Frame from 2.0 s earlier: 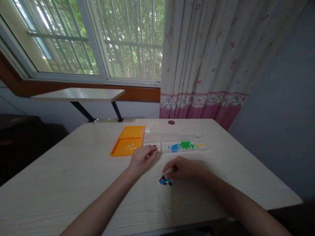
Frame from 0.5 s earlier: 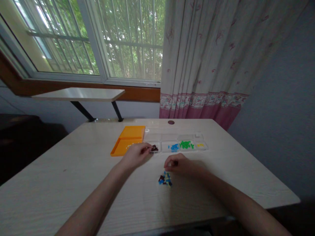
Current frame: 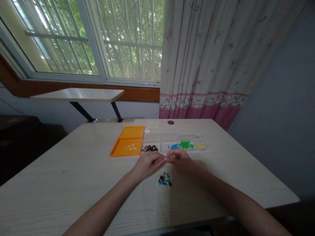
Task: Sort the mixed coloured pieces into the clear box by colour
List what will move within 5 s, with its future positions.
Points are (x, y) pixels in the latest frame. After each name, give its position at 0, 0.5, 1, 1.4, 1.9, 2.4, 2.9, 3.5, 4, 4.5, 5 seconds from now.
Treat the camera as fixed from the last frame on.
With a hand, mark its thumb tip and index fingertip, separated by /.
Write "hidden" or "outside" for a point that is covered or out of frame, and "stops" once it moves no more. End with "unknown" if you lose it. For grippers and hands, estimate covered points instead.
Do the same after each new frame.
small white piece: (165, 159) (157, 147) (150, 144) (151, 144) (133, 142) hidden hidden hidden hidden hidden hidden
small blue piece: hidden hidden (165, 174) (166, 172) (165, 165) (165, 160) (169, 152) (175, 146) hidden hidden hidden
small brown piece: hidden hidden hidden hidden hidden hidden hidden (163, 177) (164, 162) (164, 158) (164, 157)
left hand: (164, 160)/(165, 161) (154, 149)/(156, 148) (150, 146)/(150, 145) (150, 145)/(150, 145) (130, 145)/(131, 144) (162, 162)/(163, 163) (162, 168)/(163, 168) (159, 176)/(162, 178) (159, 161)/(162, 163) (161, 160)/(162, 161) (161, 158)/(164, 156)
right hand: (166, 160)/(166, 159) (171, 170)/(164, 171) (171, 172)/(164, 173) (169, 172)/(167, 172) (168, 166)/(166, 166) (166, 160)/(165, 161) (170, 154)/(169, 153) (177, 146)/(175, 145) (174, 149)/(172, 149) (166, 160)/(165, 162) (167, 158)/(164, 158)

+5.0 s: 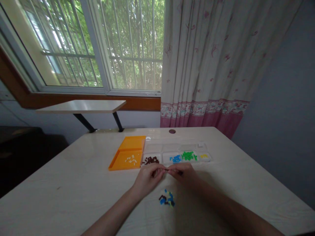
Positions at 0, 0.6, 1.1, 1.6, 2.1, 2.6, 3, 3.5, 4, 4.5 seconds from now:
small brown piece: (166, 170) (159, 159) (151, 156) hidden hidden hidden hidden hidden hidden hidden
small blue piece: (166, 191) (167, 189) (168, 187) (168, 174) (168, 175) (177, 160) hidden hidden hidden hidden
small brown piece: hidden hidden hidden hidden hidden (162, 196) (163, 191) (164, 185) (166, 177) (166, 173)
left hand: (163, 171)/(166, 170) (154, 162)/(155, 160) (149, 157)/(149, 156) (163, 175)/(167, 176) (169, 177)/(168, 179) (161, 200)/(161, 194) (158, 192)/(160, 193) (160, 184)/(163, 187) (164, 180)/(164, 180) (163, 173)/(164, 174)
right hand: (169, 172)/(166, 171) (175, 187)/(164, 193) (171, 188)/(168, 185) (168, 176)/(168, 174) (169, 178)/(168, 175) (178, 161)/(176, 161) (182, 154)/(180, 154) (176, 164)/(173, 163) (169, 180)/(167, 178) (170, 176)/(168, 173)

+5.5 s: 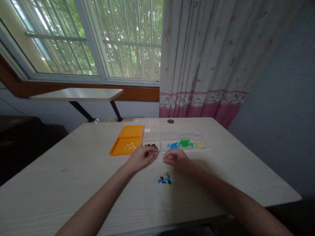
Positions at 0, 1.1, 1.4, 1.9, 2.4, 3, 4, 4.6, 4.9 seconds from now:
small white piece: (163, 161) (165, 155) (165, 154) (161, 153) (131, 141) hidden hidden hidden hidden
small green piece: hidden hidden hidden hidden (168, 171) (166, 166) (165, 159) (178, 145) (183, 139)
left hand: (155, 153)/(158, 152) (163, 157)/(163, 158) (162, 157)/(162, 154) (159, 156)/(160, 154) (130, 142)/(130, 141) (151, 153)/(154, 154) (165, 160)/(163, 163) (164, 176)/(165, 177) (163, 178)/(163, 180)
right hand: (164, 161)/(164, 161) (168, 156)/(166, 156) (168, 155)/(166, 155) (168, 165)/(166, 167) (171, 169)/(168, 172) (169, 165)/(167, 166) (167, 160)/(166, 159) (178, 146)/(177, 145) (184, 141)/(183, 140)

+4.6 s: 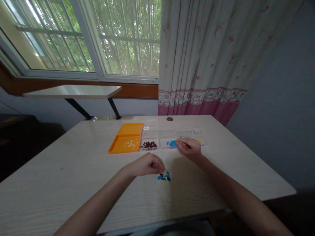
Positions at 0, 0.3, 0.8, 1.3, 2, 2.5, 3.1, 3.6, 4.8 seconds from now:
small green piece: (177, 142) (181, 137) (188, 136) hidden hidden hidden hidden hidden hidden
small brown piece: hidden (162, 174) (162, 164) (161, 163) (164, 156) (160, 149) (150, 139) hidden hidden
small white piece: hidden hidden hidden hidden hidden hidden (168, 171) (167, 171) (164, 154)
left hand: (163, 173)/(164, 174) (162, 175)/(162, 177) (159, 164)/(163, 165) (159, 164)/(161, 165) (163, 157)/(163, 156) (158, 151)/(160, 151) (149, 141)/(149, 141) (149, 144)/(151, 142) (162, 154)/(162, 155)
right hand: (177, 143)/(176, 143) (183, 138)/(181, 137) (190, 137)/(188, 137) (169, 160)/(166, 159) (166, 158)/(165, 156) (168, 162)/(166, 161) (170, 169)/(168, 169) (170, 170)/(168, 170) (168, 159)/(166, 158)

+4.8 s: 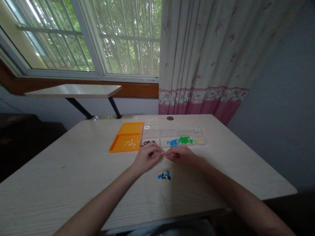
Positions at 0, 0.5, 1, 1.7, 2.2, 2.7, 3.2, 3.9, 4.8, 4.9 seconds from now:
small white piece: (164, 153) (158, 146) (130, 140) hidden hidden hidden hidden hidden hidden hidden
small blue piece: hidden (167, 172) (166, 165) (164, 156) (164, 155) (175, 141) (174, 139) hidden hidden hidden
small blue piece: hidden hidden hidden (160, 177) (160, 177) (161, 176) (161, 175) (163, 153) (164, 155) (165, 152)
left hand: (163, 154)/(163, 154) (156, 147)/(157, 146) (128, 141)/(128, 143) (163, 159)/(164, 159) (162, 157)/(164, 157) (160, 182)/(159, 177) (157, 177)/(160, 178) (163, 154)/(162, 154) (165, 156)/(162, 157) (164, 157)/(161, 155)
right hand: (168, 158)/(167, 157) (169, 170)/(167, 169) (169, 166)/(167, 166) (165, 159)/(166, 156) (166, 157)/(166, 156) (176, 143)/(175, 141) (177, 140)/(176, 139) (171, 149)/(169, 148) (166, 156)/(164, 155) (168, 154)/(166, 152)

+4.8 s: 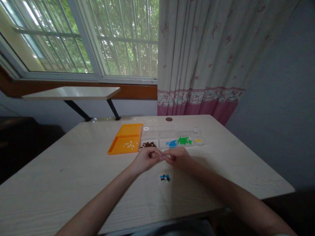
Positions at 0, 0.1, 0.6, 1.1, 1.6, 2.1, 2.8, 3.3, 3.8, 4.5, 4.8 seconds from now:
small blue piece: (163, 156) (164, 153) (175, 142) hidden hidden hidden hidden hidden hidden hidden hidden
small blue piece: (161, 178) (161, 178) (162, 177) (164, 165) (163, 155) (165, 153) (174, 141) hidden hidden hidden hidden
small white piece: hidden hidden hidden hidden hidden hidden (164, 170) (163, 168) (164, 156) (160, 150) (154, 144)
left hand: (164, 158)/(161, 158) (163, 158)/(160, 157) (162, 183)/(163, 179) (165, 166)/(164, 168) (162, 156)/(161, 157) (164, 160)/(161, 160) (162, 170)/(165, 170) (162, 166)/(163, 167) (163, 157)/(163, 158) (158, 151)/(158, 152) (151, 145)/(152, 146)
right hand: (165, 157)/(163, 156) (167, 155)/(165, 153) (176, 143)/(174, 141) (177, 139)/(176, 136) (165, 157)/(163, 155) (167, 154)/(166, 152) (175, 143)/(174, 141) (175, 143)/(173, 141) (167, 157)/(165, 157) (170, 165)/(168, 165) (173, 175)/(169, 174)

